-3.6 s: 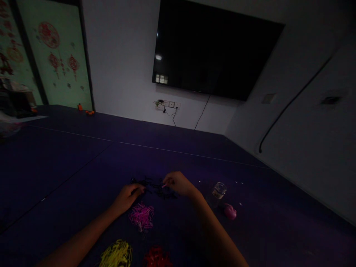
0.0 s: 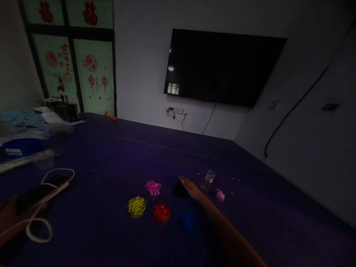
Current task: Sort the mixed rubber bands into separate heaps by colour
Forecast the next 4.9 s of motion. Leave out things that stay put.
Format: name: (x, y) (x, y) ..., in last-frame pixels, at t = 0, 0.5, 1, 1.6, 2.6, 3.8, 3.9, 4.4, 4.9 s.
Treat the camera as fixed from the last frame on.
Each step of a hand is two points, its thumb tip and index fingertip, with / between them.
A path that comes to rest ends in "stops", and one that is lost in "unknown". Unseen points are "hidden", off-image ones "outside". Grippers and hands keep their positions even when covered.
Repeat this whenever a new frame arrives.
heap of black rubber bands: (179, 190) (178, 197) stops
smartphone: hidden hidden (90, 198) (70, 226) (68, 224) (65, 227) stops
right hand: (182, 182)/(177, 178) (176, 182)/(172, 177) (94, 202)/(84, 203) (85, 218)/(76, 220) (52, 258)/(78, 205) (54, 254)/(75, 207) (54, 254)/(75, 207) (53, 254)/(75, 207) (52, 252)/(75, 207)

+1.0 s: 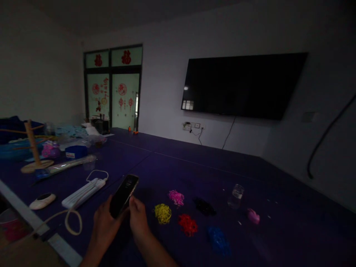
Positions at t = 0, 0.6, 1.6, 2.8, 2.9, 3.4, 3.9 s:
smartphone: (124, 196) (109, 218) (109, 215) (106, 217) stops
left hand: (126, 206)/(116, 197) (115, 235)/(95, 213) (109, 233)/(98, 214) (110, 234)/(92, 216) stops
right hand: (130, 198)/(120, 200) (123, 211)/(115, 213) (98, 242)/(117, 200) (100, 238)/(114, 201) stops

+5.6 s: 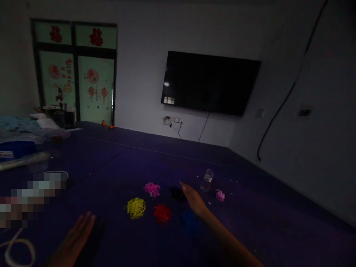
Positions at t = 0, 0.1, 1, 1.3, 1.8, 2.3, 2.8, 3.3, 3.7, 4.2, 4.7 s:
heap of black rubber bands: (177, 194) (177, 194) (170, 194) (169, 194) hidden hidden hidden hidden hidden hidden hidden
heap of pink rubber bands: (152, 189) (152, 189) (165, 196) (163, 194) (164, 199) (164, 191) (165, 191) (166, 190) (167, 190) hidden hidden
heap of yellow rubber bands: (136, 208) (136, 208) (155, 211) (154, 207) (159, 206) (157, 204) hidden hidden hidden hidden hidden
heap of red rubber bands: (162, 214) (162, 214) (164, 215) (164, 214) (164, 211) (166, 202) hidden hidden hidden hidden hidden
heap of blue rubber bands: (190, 221) (190, 221) (178, 215) (174, 214) (172, 212) (174, 205) hidden hidden hidden hidden hidden
small clear plastic jar: (207, 180) (207, 180) (207, 180) (207, 180) (207, 180) (207, 180) (207, 180) (208, 179) (177, 175) (146, 179) (153, 186)
right hand: (181, 188)/(176, 185) (184, 187)/(180, 183) (168, 197)/(174, 187) (169, 182)/(165, 179) (164, 230)/(166, 192) (171, 190)/(166, 180) (165, 207)/(169, 192) (204, 173)/(220, 169) (172, 175)/(176, 168) (156, 203)/(160, 185) (166, 188)/(161, 192)

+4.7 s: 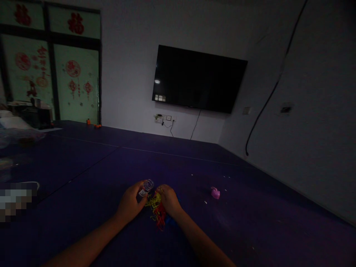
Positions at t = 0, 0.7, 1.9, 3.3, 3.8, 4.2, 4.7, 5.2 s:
small clear plastic jar: (145, 189) (150, 192) (150, 191) (148, 189) (150, 192) (149, 190) (149, 193) (152, 194)
bunch of mixed-colour rubber bands: (157, 205) (163, 179) (156, 184) (153, 187) (157, 186) (154, 186) (155, 190) (157, 211)
left hand: (145, 194)/(147, 182) (149, 196)/(149, 179) (145, 198)/(151, 182) (143, 196)/(148, 181) (144, 196)/(150, 183) (142, 195)/(148, 180) (144, 196)/(149, 182) (147, 197)/(152, 187)
right hand: (159, 190)/(155, 195) (167, 167)/(166, 178) (156, 175)/(154, 172) (154, 180)/(161, 165) (157, 179)/(153, 169) (157, 182)/(164, 163) (154, 185)/(153, 169) (165, 168)/(153, 173)

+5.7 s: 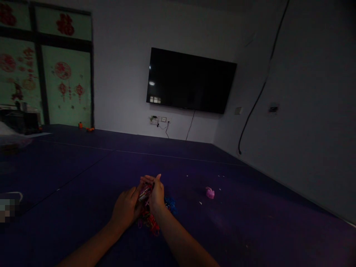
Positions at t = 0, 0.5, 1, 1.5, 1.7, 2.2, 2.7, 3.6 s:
small clear plastic jar: (144, 194) (140, 195) (140, 192) (123, 183) (124, 182) (124, 184) (129, 185) (147, 197)
bunch of mixed-colour rubber bands: (151, 219) (151, 219) (151, 219) (151, 219) (151, 219) (151, 221) (145, 207) (157, 182)
left hand: (138, 200)/(143, 184) (138, 198)/(141, 183) (139, 194)/(140, 181) (129, 183)/(124, 177) (130, 184)/(124, 176) (131, 185)/(125, 177) (135, 187)/(130, 177) (140, 202)/(147, 186)
right hand: (160, 174)/(146, 178) (146, 189)/(151, 169) (147, 181)/(147, 171) unknown

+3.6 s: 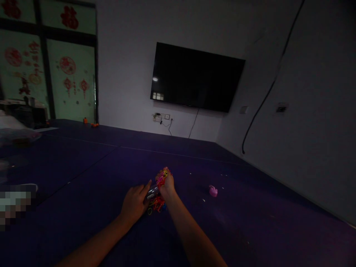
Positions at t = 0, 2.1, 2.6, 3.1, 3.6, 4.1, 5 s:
bunch of mixed-colour rubber bands: (162, 179) hidden (154, 192) (155, 193) (153, 202) stops

